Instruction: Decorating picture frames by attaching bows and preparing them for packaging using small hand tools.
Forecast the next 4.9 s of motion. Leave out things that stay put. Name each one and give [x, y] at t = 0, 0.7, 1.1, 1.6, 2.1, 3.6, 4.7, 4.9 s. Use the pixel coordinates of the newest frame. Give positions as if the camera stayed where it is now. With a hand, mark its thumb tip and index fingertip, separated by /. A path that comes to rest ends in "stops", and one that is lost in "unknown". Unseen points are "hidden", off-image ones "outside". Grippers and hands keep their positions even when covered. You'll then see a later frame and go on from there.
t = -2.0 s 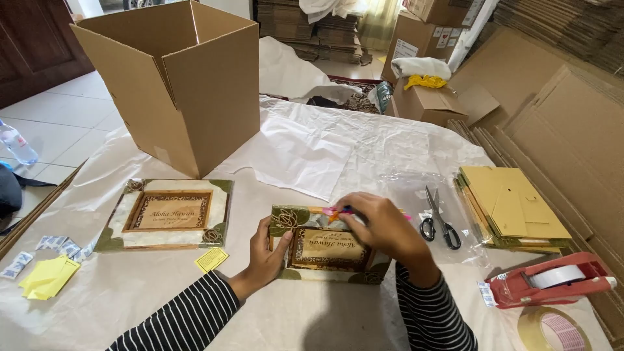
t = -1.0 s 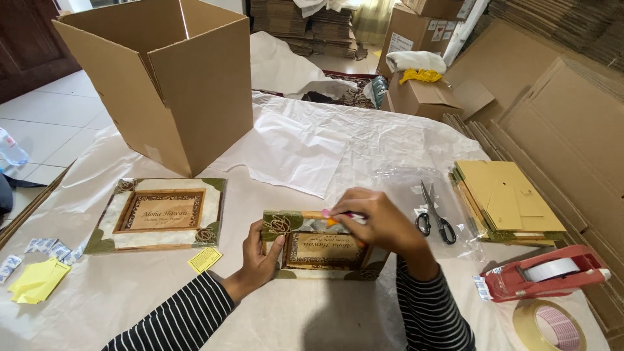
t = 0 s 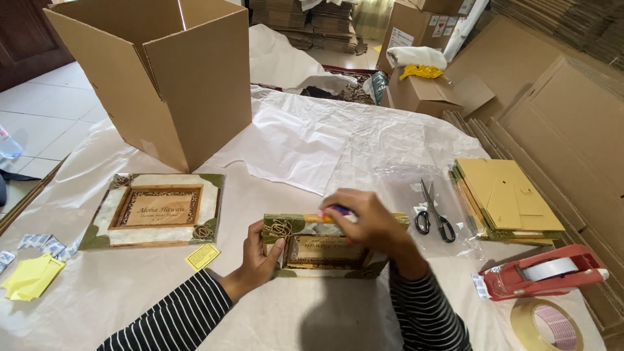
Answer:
green and cream picture frame: [330, 246] [331, 246] [329, 235] [325, 236] [327, 239] [325, 236] stops
small pink multicolored cloth: [333, 214] [322, 211] [316, 210] [304, 212] [302, 218] [315, 231] [345, 228] [346, 227]
right hand: [323, 213]/[319, 213] [304, 217]/[317, 220] [305, 212]/[319, 208] [288, 226]/[307, 210] [290, 223]/[307, 213] [313, 220]/[299, 208] [343, 220]/[341, 210] [348, 216]/[345, 211]

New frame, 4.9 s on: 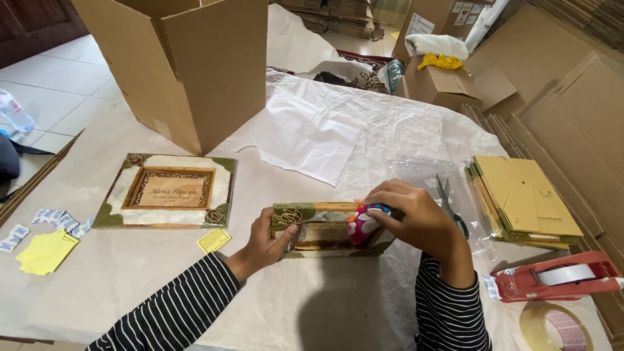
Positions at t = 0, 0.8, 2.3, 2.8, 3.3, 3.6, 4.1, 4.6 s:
small pink multicolored cloth: [365, 221] [353, 218] [347, 213] [371, 209] [324, 210] [345, 214] [370, 209] [319, 209]
right hand: [367, 210]/[364, 204] [358, 213]/[357, 207] [354, 204]/[352, 205] [378, 200]/[373, 201] [330, 204]/[322, 198] [352, 208]/[348, 208] [378, 200]/[372, 199] [326, 207]/[315, 201]

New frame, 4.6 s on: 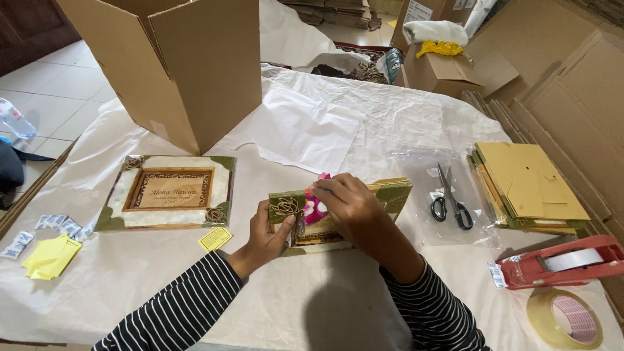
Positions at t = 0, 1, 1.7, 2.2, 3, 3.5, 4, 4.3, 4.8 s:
small pink multicolored cloth: [316, 203] [323, 190] [367, 184] [392, 178] [402, 177] [399, 183] [382, 179] [342, 198] [318, 205]
right hand: [323, 201]/[312, 195] [328, 199]/[319, 195] [374, 198]/[369, 196] [403, 182]/[395, 180] [406, 171]/[400, 169] [400, 178]/[393, 177] [385, 179]/[384, 170] [339, 192]/[335, 190] [307, 208]/[306, 198]

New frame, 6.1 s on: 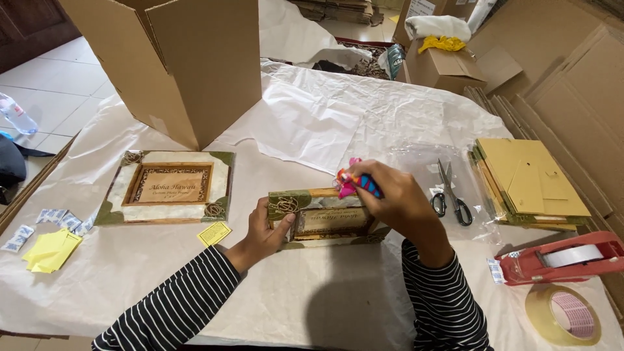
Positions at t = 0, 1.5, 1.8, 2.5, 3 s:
small pink multicolored cloth: [353, 182] [323, 182] [358, 184] [332, 190] [357, 192]
right hand: [353, 189]/[351, 175] [319, 195]/[311, 189] [352, 193]/[344, 184] [328, 205]/[319, 195] [353, 205]/[344, 194]

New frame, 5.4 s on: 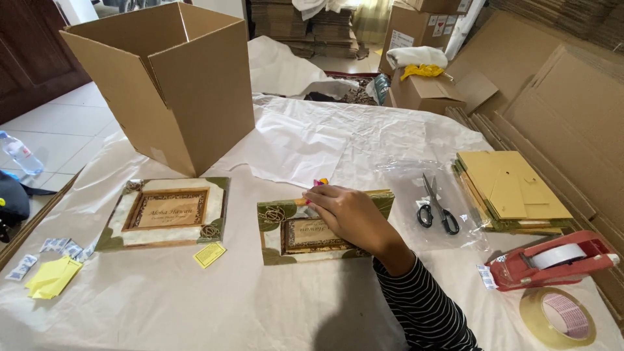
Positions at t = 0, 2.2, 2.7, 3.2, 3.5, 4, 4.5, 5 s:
small pink multicolored cloth: [318, 187] [319, 188] [318, 187] [319, 187] [319, 188] [305, 189] [340, 187] [297, 187]
right hand: [309, 207]/[303, 199] [311, 207]/[305, 201] [311, 207]/[305, 201] [312, 206]/[305, 200] [314, 207]/[305, 201] [300, 209]/[292, 201] [342, 201]/[331, 196] [300, 209]/[286, 200]

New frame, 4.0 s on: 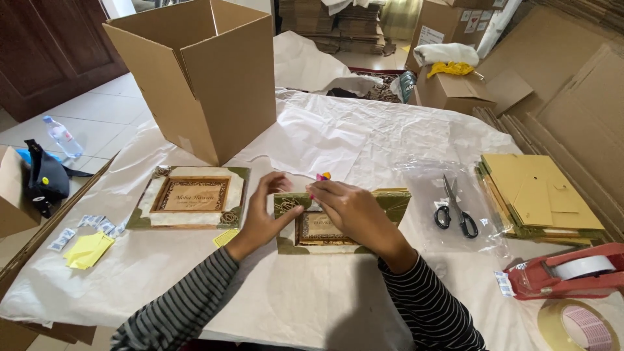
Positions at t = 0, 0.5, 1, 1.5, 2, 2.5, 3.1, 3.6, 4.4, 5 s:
small pink multicolored cloth: [321, 182] [355, 182] [313, 180] [353, 181] [333, 182] [328, 180] [352, 184] [314, 183] [303, 184] [345, 185]
left hand: [302, 210]/[282, 175] [304, 208]/[296, 203] [302, 209]/[290, 210] [300, 209]/[291, 207] [301, 209]/[290, 210] [301, 208]/[291, 206] stops
right hand: [315, 201]/[308, 194] [356, 196]/[346, 191] [315, 202]/[302, 192] [360, 200]/[348, 196] [337, 201]/[326, 198] [329, 198]/[322, 193] [363, 194]/[353, 190] [322, 198]/[319, 189] [306, 194]/[306, 190] [352, 196]/[345, 191]

